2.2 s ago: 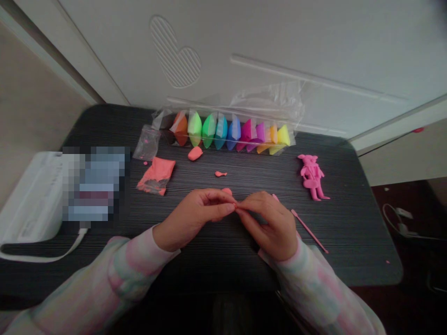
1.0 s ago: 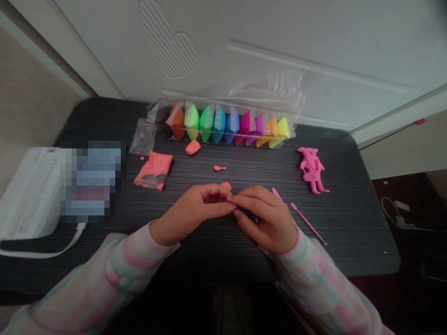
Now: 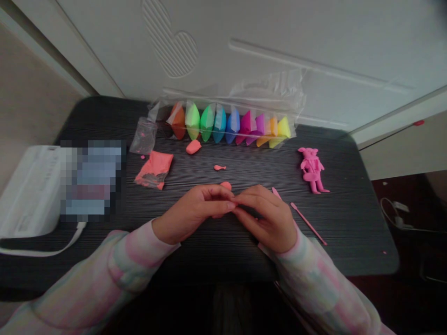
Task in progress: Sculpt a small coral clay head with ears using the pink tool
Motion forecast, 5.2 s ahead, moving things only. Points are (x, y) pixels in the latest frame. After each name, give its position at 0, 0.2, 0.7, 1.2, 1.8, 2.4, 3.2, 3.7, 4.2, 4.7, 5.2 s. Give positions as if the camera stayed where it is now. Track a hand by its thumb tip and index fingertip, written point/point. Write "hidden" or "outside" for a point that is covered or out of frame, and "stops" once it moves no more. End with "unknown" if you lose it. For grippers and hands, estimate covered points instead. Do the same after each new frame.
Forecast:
small coral clay ear piece: (235, 203) (235, 203) (244, 198) (253, 192) hidden hidden hidden hidden hidden hidden hidden
left hand: (235, 208)/(237, 205) (237, 207)/(237, 204) (239, 214)/(234, 213) (228, 185)/(226, 178) unknown
right hand: (236, 210)/(230, 203) (237, 208)/(231, 204) (237, 218)/(228, 208) (251, 199)/(247, 195) unknown

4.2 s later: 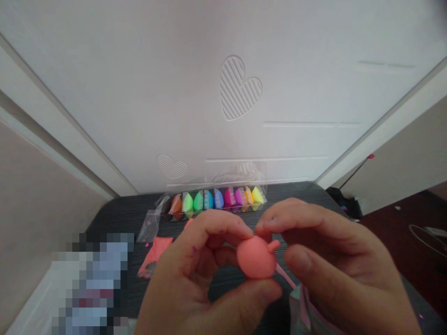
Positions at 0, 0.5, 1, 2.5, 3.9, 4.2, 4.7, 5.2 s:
coral clay ball: (256, 258) (254, 258) (254, 259) (250, 258) (243, 251) stops
small coral clay ear piece: (274, 246) (273, 247) (272, 246) (271, 250) (265, 245) stops
left hand: (273, 280)/(252, 240) (261, 277)/(254, 241) (262, 278)/(253, 243) (248, 277)/(256, 247) (238, 284)/(235, 226) (242, 283)/(236, 228) (242, 282)/(239, 229) (236, 286)/(235, 230)
right hand: (276, 252)/(263, 234) (274, 247)/(268, 246) (273, 247)/(267, 247) (262, 250)/(259, 255) (261, 254)/(255, 238) (264, 252)/(256, 240) (263, 249)/(256, 240) (263, 254)/(258, 241)

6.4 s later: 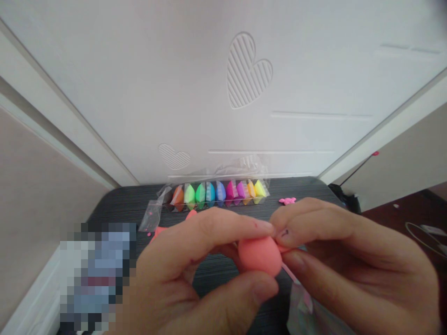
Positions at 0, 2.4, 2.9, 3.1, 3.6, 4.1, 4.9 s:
coral clay ball: (260, 256) hidden (240, 242) (227, 228) (216, 222) (188, 182) (248, 188)
small coral clay ear piece: (285, 248) hidden (261, 230) (240, 211) (217, 205) (183, 165) (252, 179)
right hand: (284, 252)/(274, 248) (348, 254)/(340, 257) (338, 239)/(321, 227) (333, 212)/(308, 211) (339, 188)/(306, 179) (376, 164)/(279, 148) (255, 188)/(242, 183)

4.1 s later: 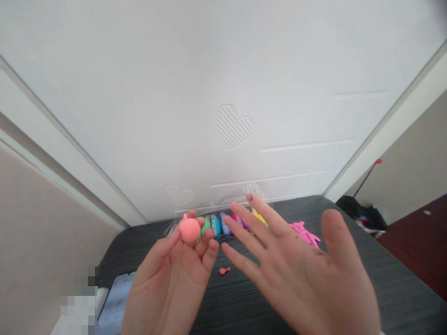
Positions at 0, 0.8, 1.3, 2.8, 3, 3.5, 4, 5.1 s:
coral clay ball: (190, 231) (238, 233) (254, 236) (247, 294) (247, 295) (247, 295) (247, 294) (251, 303)
small coral clay ear piece: (185, 217) (241, 224) (253, 220) (233, 295) (233, 296) (233, 296) (234, 298) (239, 300)
left hand: (186, 233)/(190, 216) (155, 224)/(206, 200) (151, 225)/(185, 199) (225, 302)/(224, 291) (225, 298)/(230, 295) (227, 309)/(232, 290) (229, 305)/(236, 298) (235, 311)/(246, 305)
right hand: (326, 210)/(254, 201) (243, 233)/(234, 227) (265, 225)/(247, 229) (243, 328)/(239, 277) (244, 326)/(238, 276) (240, 333)/(238, 276) (239, 330)/(238, 277) (251, 312)/(233, 285)

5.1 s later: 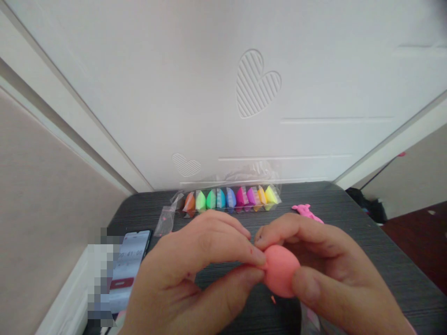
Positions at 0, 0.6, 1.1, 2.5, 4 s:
coral clay ball: (281, 271) (281, 271) (280, 270) (272, 267) (269, 265)
small coral clay ear piece: (265, 266) (265, 271) (260, 264) (254, 259) (253, 260)
left hand: (256, 276)/(276, 272) (254, 276)/(273, 272) (249, 272)/(269, 254) (240, 264)/(256, 251) (240, 262)/(256, 257)
right hand: (284, 280)/(257, 250) (283, 286)/(254, 250) (280, 286)/(257, 249) (260, 296)/(255, 249) (259, 292)/(252, 252)

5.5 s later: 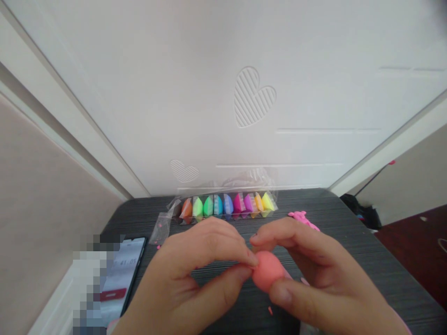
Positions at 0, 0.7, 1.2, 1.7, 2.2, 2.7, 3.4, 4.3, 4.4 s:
coral clay ball: (268, 272) (266, 238) (265, 278) (248, 280) (241, 273) (226, 263) (229, 269) (242, 292) (242, 293)
small coral clay ear piece: (254, 267) (261, 224) (250, 244) (244, 255) (240, 262) (225, 254) hidden hidden hidden
small coral clay ear piece: hidden (273, 316) (273, 316) (273, 316) hidden hidden (243, 279) (250, 289) (250, 290)
left hand: (239, 271)/(263, 271) (251, 265)/(249, 222) (260, 299)/(266, 263) (248, 283)/(249, 271) (238, 274)/(242, 266) (222, 267)/(226, 256) (225, 266)/(233, 263) (240, 289)/(252, 291) (240, 289)/(252, 291)
right hand: (265, 290)/(249, 249) (276, 240)/(258, 210) (299, 303)/(265, 239) (292, 322)/(280, 309) (275, 318)/(269, 316) (239, 299)/(228, 295) (251, 281)/(244, 270) (253, 298)/(247, 287) (253, 299)/(248, 288)

